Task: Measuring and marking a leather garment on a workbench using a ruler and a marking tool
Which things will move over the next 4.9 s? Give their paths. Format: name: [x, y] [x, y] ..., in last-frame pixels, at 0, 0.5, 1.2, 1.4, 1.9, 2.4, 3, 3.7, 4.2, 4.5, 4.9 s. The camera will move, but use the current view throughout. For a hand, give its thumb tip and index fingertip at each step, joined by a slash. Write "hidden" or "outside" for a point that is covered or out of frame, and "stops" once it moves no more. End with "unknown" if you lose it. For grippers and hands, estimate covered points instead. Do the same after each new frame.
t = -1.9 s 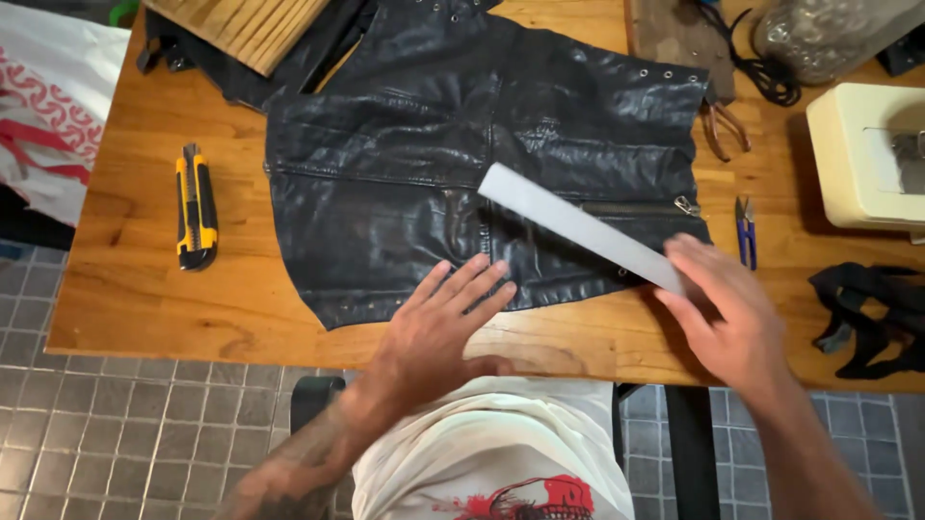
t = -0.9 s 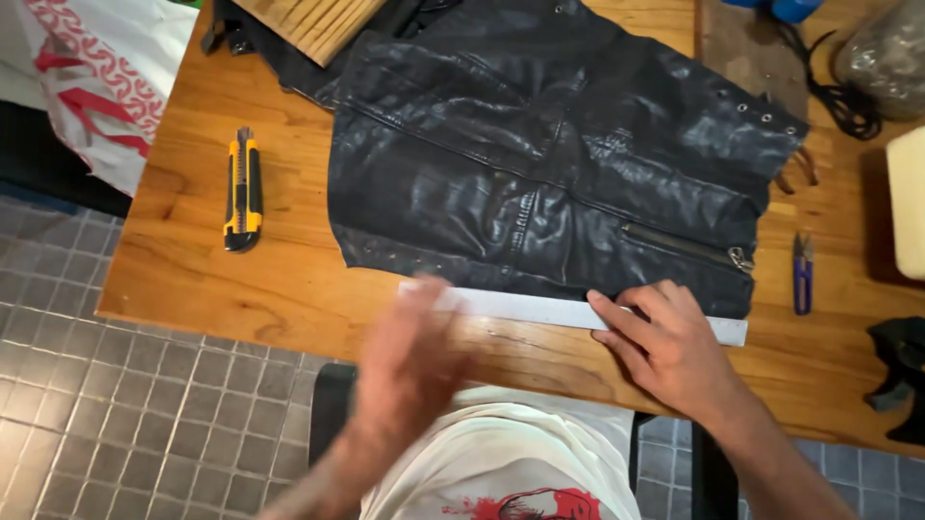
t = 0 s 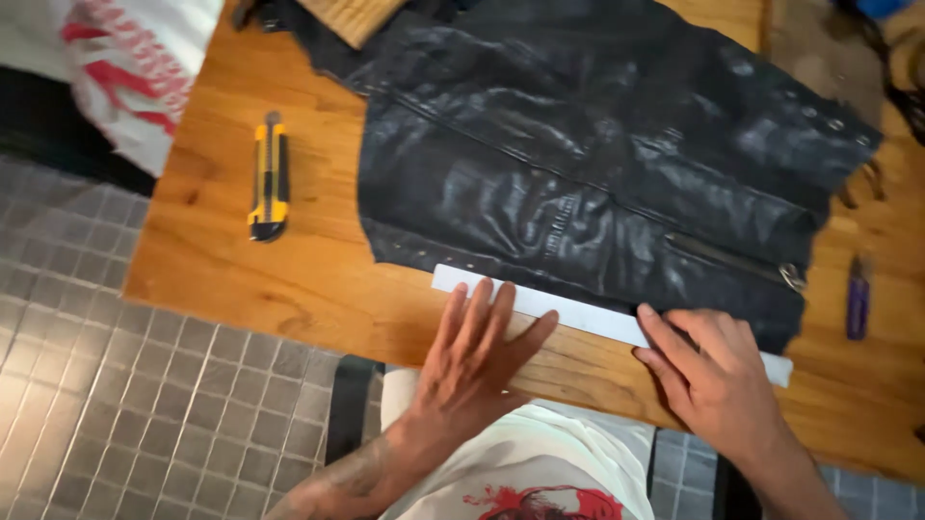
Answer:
flat metal ruler: [610, 324] [607, 316] [590, 316] [579, 315] [581, 308] [571, 306] [585, 305] [562, 302] stops
left hand: [518, 391]/[554, 314] [526, 311]/[536, 291] [494, 297]/[519, 289] [486, 316]/[510, 294] [514, 340]/[502, 288] [530, 377]/[520, 296] [542, 359]/[530, 292] [522, 356]/[508, 289] [558, 406]/[537, 301] [547, 407]/[537, 300] [561, 417]/[541, 298]
right hand: [646, 353]/[646, 313] [764, 370]/[764, 346] [771, 366]/[745, 347] [760, 372]/[736, 351] [761, 370]/[728, 351] [754, 363]/[730, 349] [767, 368]/[738, 344] [752, 388]/[719, 342] [747, 386]/[709, 343] [749, 389]/[712, 342] [740, 392]/[711, 339]

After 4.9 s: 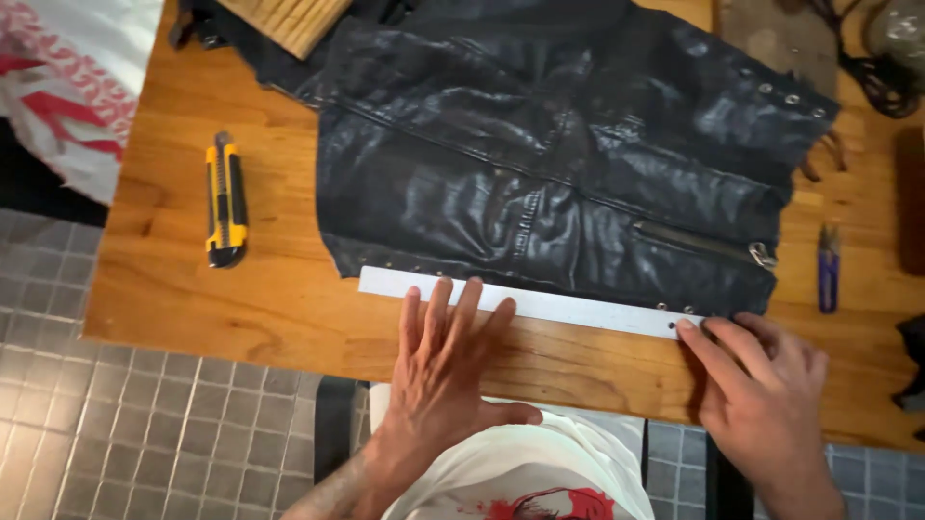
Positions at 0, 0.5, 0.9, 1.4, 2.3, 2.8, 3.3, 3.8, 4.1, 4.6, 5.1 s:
left hand: [540, 420]/[508, 303] [550, 407]/[510, 305] [551, 399]/[515, 301] [550, 401]/[523, 297] [545, 395]/[521, 302] [527, 395]/[506, 305] [434, 287]/[474, 276] [459, 280]/[474, 277] [458, 303]/[480, 296] [522, 382]/[500, 301] [549, 422]/[508, 306]
right hand: [715, 376]/[683, 326] [541, 331]/[538, 289] [560, 324]/[540, 290] [701, 347]/[688, 325] [713, 351]/[684, 323] [704, 346]/[677, 325] [722, 335]/[684, 309] [727, 338]/[693, 305] [707, 352]/[683, 321] [718, 357]/[687, 326] [707, 342]/[678, 326]

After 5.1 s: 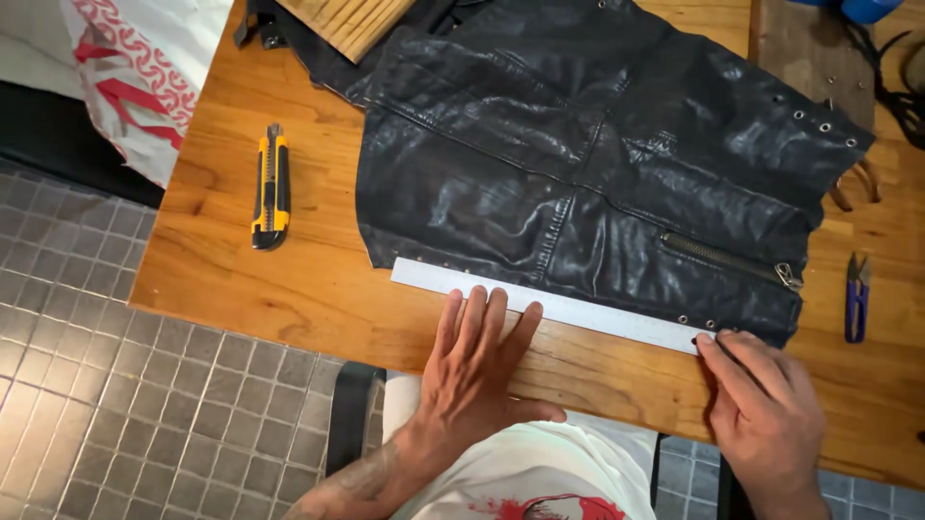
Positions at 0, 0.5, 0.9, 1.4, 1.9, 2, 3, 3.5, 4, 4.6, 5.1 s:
left hand: [568, 422]/[535, 307] [571, 414]/[536, 308] [571, 414]/[536, 308] [568, 405]/[558, 308] [577, 405]/[557, 308] [577, 405]/[555, 309] [578, 404]/[559, 310] [579, 404]/[558, 310] [578, 405]/[559, 309] [538, 396]/[561, 307] [494, 355]/[554, 309]
right hand: [731, 359]/[702, 340] [733, 355]/[704, 339] [736, 356]/[705, 340] [754, 370]/[715, 337] [751, 365]/[718, 334] [750, 364]/[717, 334] [754, 368]/[720, 336] [757, 363]/[732, 344] [756, 364]/[730, 343] [757, 364]/[731, 344] [866, 335]/[863, 309]

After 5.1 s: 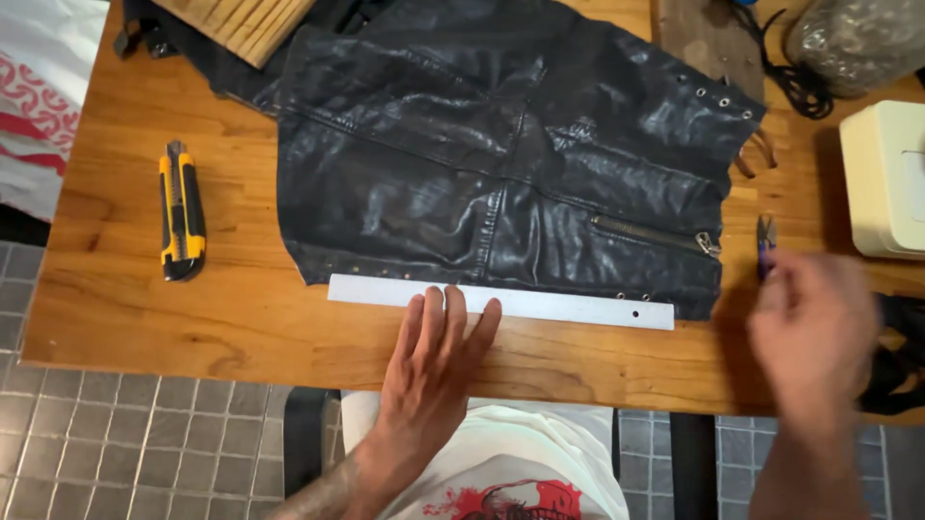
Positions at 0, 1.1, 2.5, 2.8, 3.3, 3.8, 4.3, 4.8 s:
flat metal ruler: [503, 302] [498, 298] [493, 293] [482, 295] [479, 291] [480, 292] [474, 290] [479, 296]
blue thread snips: [766, 248] [753, 242] [689, 323] [688, 299] [645, 287] [641, 290] [636, 291] [665, 272]
left hand: [438, 357]/[491, 303] [445, 343]/[481, 301] [566, 316]/[579, 301] [556, 308]/[577, 294] stops
right hand: [772, 289]/[768, 266] [723, 232]/[743, 217] [662, 313]/[648, 288] [666, 291]/[655, 252] [619, 277]/[617, 272] [613, 280]/[613, 279] [608, 283]/[609, 292] [643, 262]/[633, 265]

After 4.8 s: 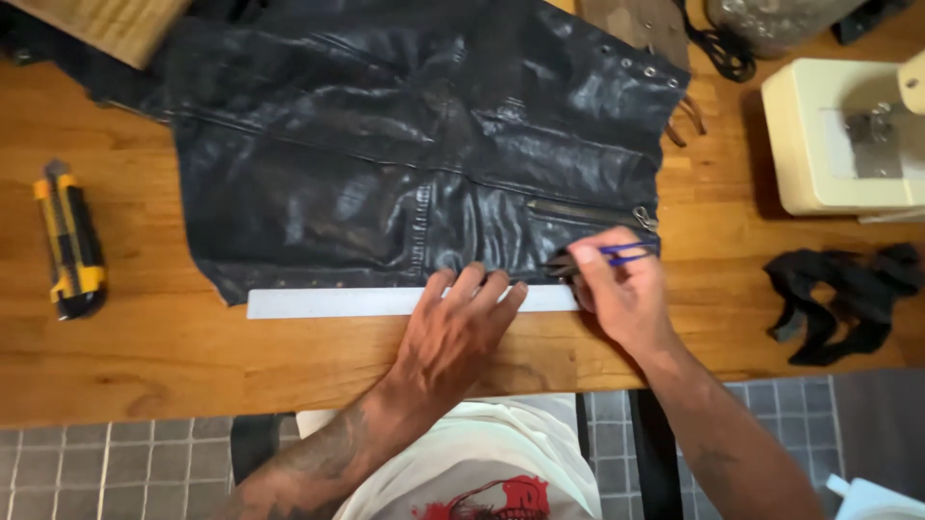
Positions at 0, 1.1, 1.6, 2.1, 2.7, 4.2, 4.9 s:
flat metal ruler: [416, 300] [407, 292] [417, 270] [416, 267] [407, 265] [403, 253] [409, 257]
blue thread snips: [604, 256] [569, 320] [571, 261] [568, 258] [564, 244] [563, 223] [568, 239]
light wooden board: [108, 25] [108, 25] [108, 25] outside outside [486, 395] [509, 372]
black leather garment with zipper: [437, 152] [440, 145] [434, 135] [434, 115] [435, 139] [438, 135] [442, 135]
left hand: [503, 301]/[519, 289] [513, 309]/[518, 291] [480, 210]/[463, 203] [172, 36]/outside outside [408, 379]/[415, 321] [440, 456]/[455, 428]
right hand: [581, 247]/[572, 251] [560, 314]/[552, 283] [548, 265]/[560, 256] [553, 260]/[554, 257] [546, 253]/[555, 251] [547, 240]/[554, 230] [554, 240]/[555, 232]

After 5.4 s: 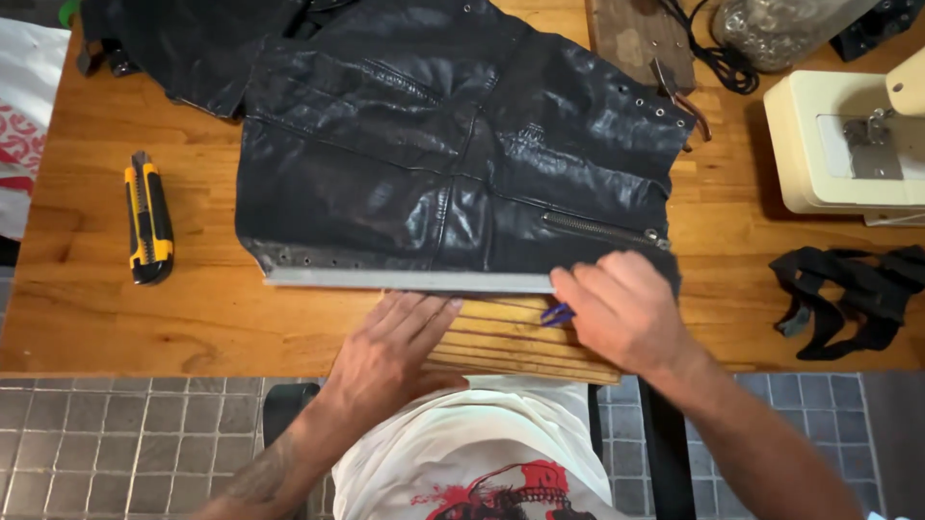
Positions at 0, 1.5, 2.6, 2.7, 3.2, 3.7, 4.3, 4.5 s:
flat metal ruler: [428, 280] [433, 311] [434, 294] [432, 295] [428, 296] stops
blue thread snips: [559, 313] [588, 370] [588, 361] [588, 362] [589, 360] [650, 302] [620, 292] [589, 300]
left hand: [469, 384]/[458, 303] [488, 327]/[499, 298] [503, 313]/[511, 300] [505, 312]/[512, 301] [486, 310]/[515, 304] [497, 316]/[515, 311] stops
right hand: [572, 281]/[554, 277] [562, 340]/[568, 332] [570, 331]/[571, 319] [569, 330]/[571, 319] [567, 330]/[568, 318] [641, 281]/[621, 300] [602, 309]/[602, 272] [589, 312]/[580, 287]

